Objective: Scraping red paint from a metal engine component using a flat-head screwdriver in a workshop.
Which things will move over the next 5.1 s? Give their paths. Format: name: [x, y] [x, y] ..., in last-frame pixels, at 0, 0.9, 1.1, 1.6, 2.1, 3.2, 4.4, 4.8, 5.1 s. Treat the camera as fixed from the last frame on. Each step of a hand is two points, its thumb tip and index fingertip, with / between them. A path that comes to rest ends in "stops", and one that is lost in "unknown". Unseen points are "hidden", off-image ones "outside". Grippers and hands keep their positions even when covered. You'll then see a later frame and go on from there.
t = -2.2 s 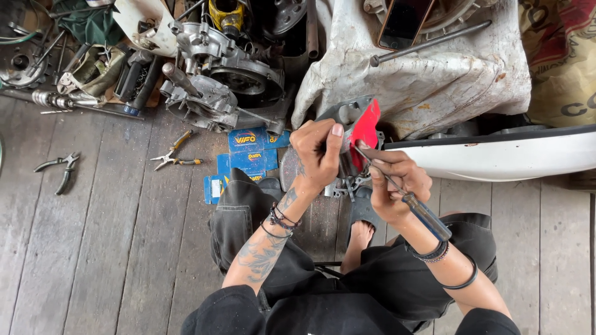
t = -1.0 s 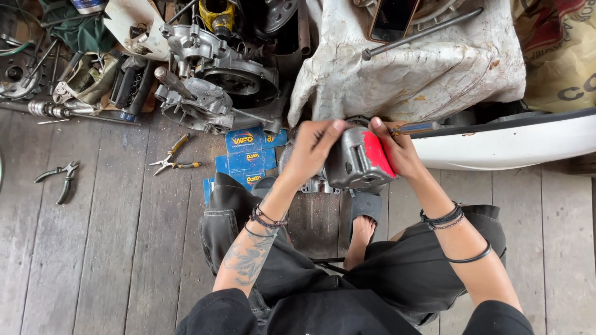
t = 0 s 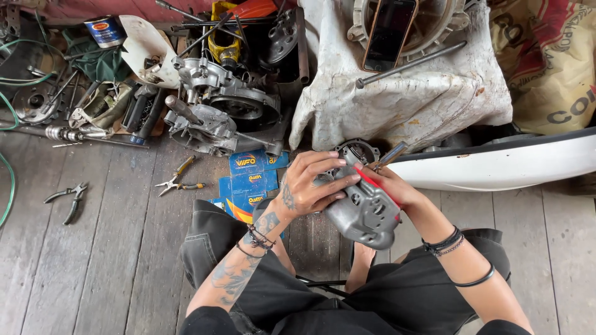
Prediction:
red-painted metal engine cover: [365, 209] [376, 226] [371, 215] [387, 194] [367, 190] stops
blue-handled flat-head screwdriver: [382, 162] [380, 175] [387, 170] [426, 163] [408, 173] stops
left hand: [345, 198]/[357, 181] [373, 201]/[371, 194] [367, 195]/[360, 190] [321, 143]/[318, 159] [365, 186]/[364, 168] [351, 186]/[362, 181] stops
right hand: [350, 163]/[351, 183] [366, 178]/[361, 176] [371, 169]/[364, 172] [395, 147]/[402, 177] [384, 149]/[384, 181] [382, 145]/[386, 177] stops

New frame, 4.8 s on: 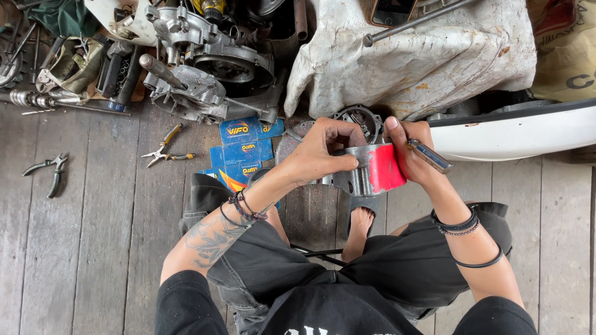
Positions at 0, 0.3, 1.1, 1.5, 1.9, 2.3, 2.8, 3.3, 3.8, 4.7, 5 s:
red-painted metal engine cover: [372, 169] [375, 170] [375, 168] [374, 165] [374, 162] [376, 154] stops
left hand: [356, 163]/[364, 158] [359, 166]/[368, 160] [355, 161]/[368, 157] [357, 162]/[366, 153] [356, 161]/[367, 150] [363, 148]/[377, 134] [364, 153]/[375, 134] [357, 152]/[376, 133] [366, 151]/[375, 133] [355, 110]/[370, 126] [343, 98]/[349, 113]
right hand: [391, 117]/[393, 149] [394, 113]/[395, 149] [393, 112]/[393, 148] [393, 114]/[393, 149] [395, 111]/[393, 145] [406, 107]/[398, 139] [404, 108]/[397, 140] [403, 107]/[396, 140] [409, 108]/[400, 135] [407, 112]/[401, 141] [414, 111]/[404, 141]

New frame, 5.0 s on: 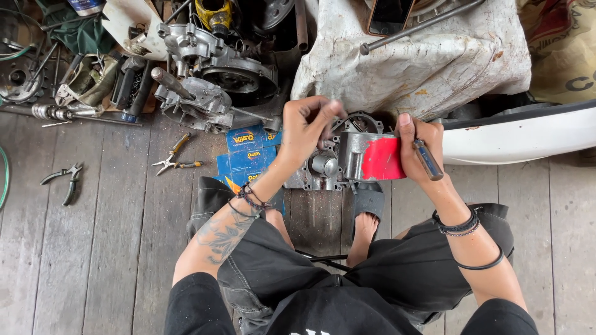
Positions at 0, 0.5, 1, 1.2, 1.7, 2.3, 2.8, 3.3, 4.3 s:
red-painted metal engine cover: [373, 156] [377, 137] [426, 109] [398, 139] [381, 137] [367, 131] [355, 128] [363, 116] [367, 121]
blue-handled flat-head screwdriver: [419, 146] [420, 133] [474, 109] [449, 126] [474, 177] [474, 202] [449, 228] [430, 215] [413, 209]
left hand: [338, 103]/[344, 116] [352, 99]/[371, 84] [362, 110]/[379, 97] [375, 130]/[383, 86] [354, 116]/[334, 142] [339, 137]/[328, 160] [335, 140]/[323, 163] [337, 123]/[327, 148] [338, 119]/[331, 149]
right hand: [409, 115]/[401, 144] [418, 99]/[409, 131] [471, 73]/[467, 112] [434, 97]/[418, 123] [463, 127]/[437, 123] [420, 187]/[401, 173] [397, 192]/[407, 185] [380, 174]/[393, 171] [373, 168]/[381, 166]

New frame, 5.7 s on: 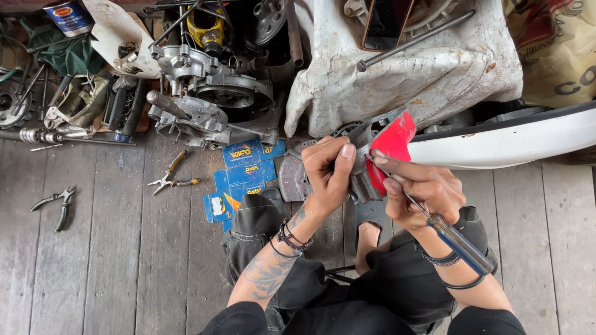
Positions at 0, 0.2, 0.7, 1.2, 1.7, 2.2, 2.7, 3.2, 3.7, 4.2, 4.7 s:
red-painted metal engine cover: [382, 154] [382, 153] [381, 162] [381, 177] [395, 179] [389, 161] [373, 165] [370, 168] [370, 165] [368, 178] [361, 179]
blue-handled flat-head screwdriver: [435, 221] [435, 223] [458, 189] [452, 117] [456, 121] [478, 201] [445, 209] [446, 206] [438, 197] [444, 196] [436, 189]
left hand: [348, 141]/[344, 174] [344, 139]/[341, 171] [379, 160]/[350, 168] [352, 139]/[340, 174] [368, 152]/[348, 185] [322, 138]/[332, 160] [321, 132]/[319, 151] [326, 132]/[320, 152] [342, 127]/[333, 150] [349, 134]/[334, 154] [346, 138]/[327, 157]
right hand: [389, 184]/[401, 190] [382, 184]/[391, 193] [404, 153]/[410, 166] [407, 117]/[416, 129] [407, 119]/[420, 129] [406, 171]/[413, 165] [390, 186]/[395, 187] [391, 185]/[407, 191] [381, 168]/[394, 178] [378, 179]/[396, 186] [374, 180]/[389, 186]

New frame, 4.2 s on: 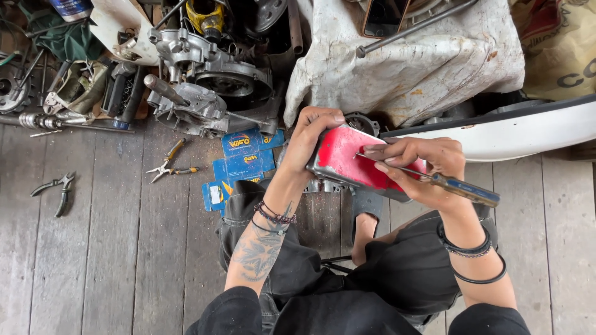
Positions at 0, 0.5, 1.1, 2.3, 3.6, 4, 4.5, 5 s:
red-painted metal engine cover: [363, 162] [356, 163] [353, 158] [357, 165] [358, 159] [359, 157] [355, 158] [350, 150]
blue-handled flat-head screwdriver: [438, 180] [431, 173] [405, 181] [454, 162] [435, 157] [440, 146] [436, 142] [440, 125]
left hand: [345, 117]/[329, 137] [342, 121]/[322, 140] [345, 121]/[327, 138] [337, 124]/[320, 144] [358, 124]/[372, 116] [371, 129]/[370, 132] [361, 121]/[360, 129] [324, 93]/[331, 117]
right hand: [373, 162]/[390, 170] [369, 164]/[383, 171] [356, 148]/[368, 158] [427, 123]/[430, 122] [388, 131]/[392, 128] [389, 129]/[389, 132] [407, 124]/[397, 130] [412, 170]/[413, 88]

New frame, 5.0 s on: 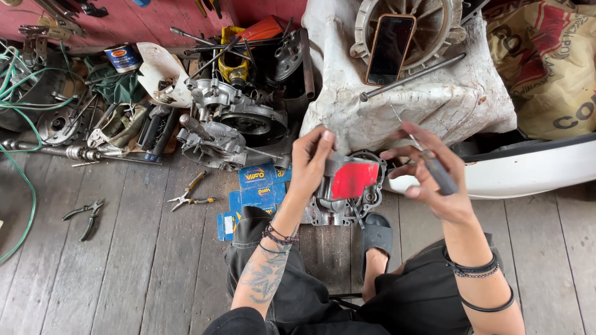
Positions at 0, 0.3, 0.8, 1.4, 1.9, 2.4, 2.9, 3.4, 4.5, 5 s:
red-painted metal engine cover: [352, 178] [346, 164] [347, 193] [367, 168] [338, 157] [344, 152] [348, 149] [344, 147] [338, 147] [337, 147]
blue-handled flat-head screwdriver: [427, 155] [387, 177] [382, 175] [410, 168] [417, 158] [422, 161] [412, 193] [388, 197] [381, 197] [384, 189]
left hand: [329, 129]/[335, 149] [317, 126]/[313, 142] [330, 133]/[333, 164] [359, 160]/[346, 108] [299, 127]/[340, 123] [307, 121]/[345, 119] [315, 124]/[339, 120] [317, 121]/[324, 110] [325, 132]/[301, 107] [317, 124]/[298, 113]
right hand: [405, 193]/[404, 125] [393, 179]/[373, 155] [357, 195]/[362, 182] [383, 154]/[388, 160] [419, 138]/[427, 103] [424, 143]/[425, 114] [396, 180]/[372, 144] [358, 169]/[368, 163] [353, 162]/[361, 173] [354, 162]/[360, 173]

